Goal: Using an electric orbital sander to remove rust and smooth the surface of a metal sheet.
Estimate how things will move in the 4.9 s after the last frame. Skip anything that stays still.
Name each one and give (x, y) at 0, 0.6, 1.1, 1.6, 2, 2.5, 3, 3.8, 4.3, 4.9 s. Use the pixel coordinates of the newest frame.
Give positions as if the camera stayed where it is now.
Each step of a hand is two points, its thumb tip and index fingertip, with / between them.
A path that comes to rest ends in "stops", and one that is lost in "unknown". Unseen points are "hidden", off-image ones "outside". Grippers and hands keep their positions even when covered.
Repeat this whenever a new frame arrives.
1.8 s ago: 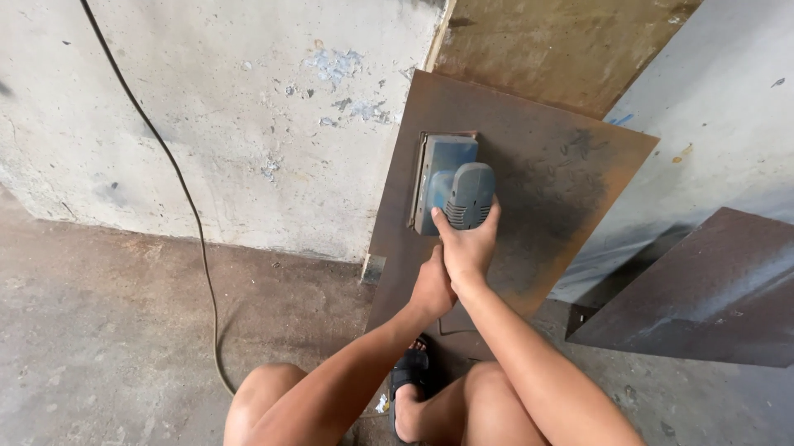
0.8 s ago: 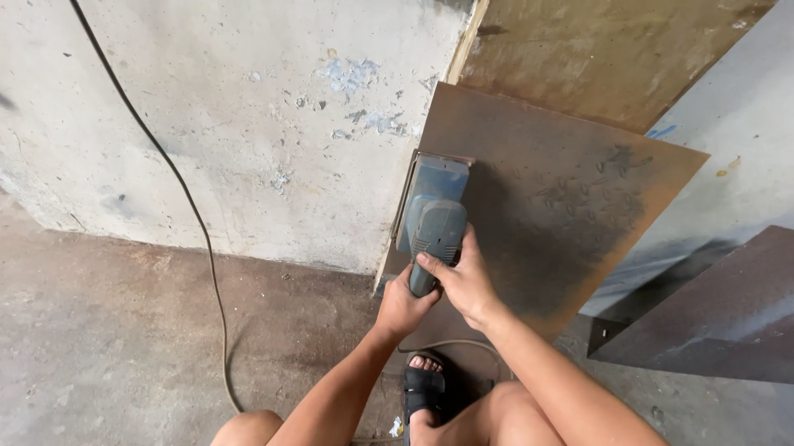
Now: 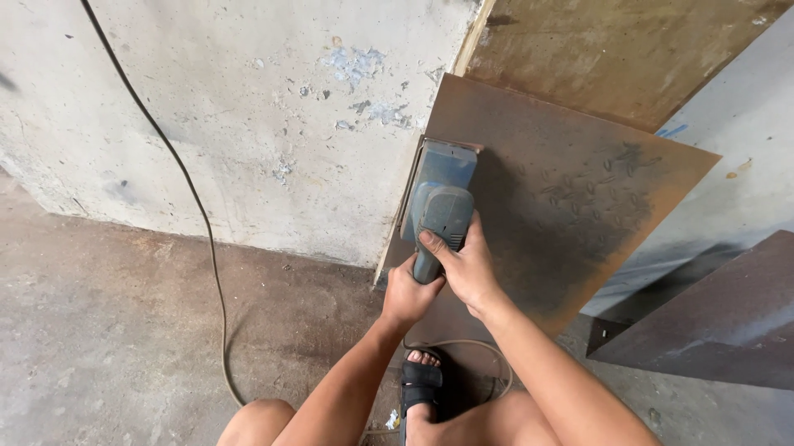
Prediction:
blue-gray electric orbital sander: (439, 208) (448, 198) (451, 189) (458, 175) (465, 164) (471, 153) (469, 156) (468, 164) stops
left hand: (444, 279)/(434, 273) (449, 275)/(441, 267) (451, 269)/(444, 261) (457, 258)/(446, 251) (464, 249)/(452, 242) stops
right hand: (420, 226)/(450, 205) (429, 219)/(462, 194) (433, 210)/(466, 185) (440, 193)/(478, 172) (451, 181)/(483, 162) (453, 171)/(492, 149) (445, 171)/(490, 148) (451, 177)/(489, 158) (451, 180)/(489, 161) (444, 180)/(479, 159)

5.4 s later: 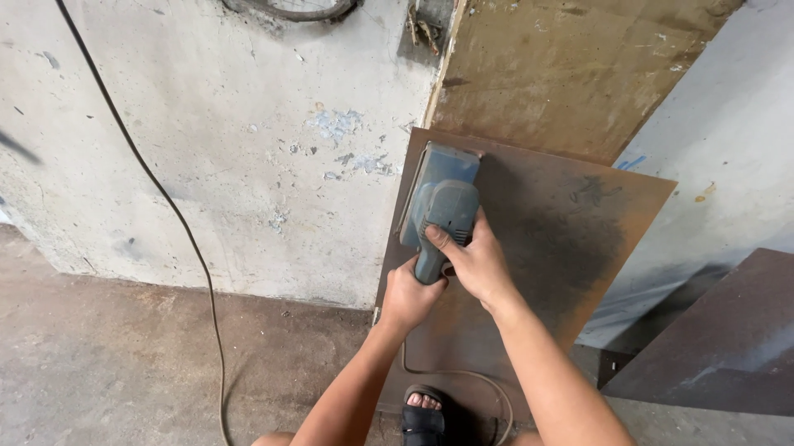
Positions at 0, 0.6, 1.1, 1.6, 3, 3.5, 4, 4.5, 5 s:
blue-gray electric orbital sander: (443, 206) (428, 206) (432, 206) (438, 201) (432, 200) (429, 210) (432, 209) (432, 195) (427, 205)
left hand: (451, 281)/(438, 269) (432, 281)/(424, 276) (435, 281)/(427, 280) (437, 278)/(427, 276) (442, 274)/(425, 263) (442, 282)/(433, 280) (439, 279)/(433, 282) (440, 269)/(431, 269) (437, 276)/(426, 278)
right hand: (427, 218)/(461, 201) (416, 227)/(441, 204) (416, 229)/(436, 203) (425, 221)/(447, 196) (411, 214)/(449, 195) (412, 228)/(445, 204) (423, 229)/(443, 207) (413, 209)/(447, 189) (408, 221)/(442, 200)

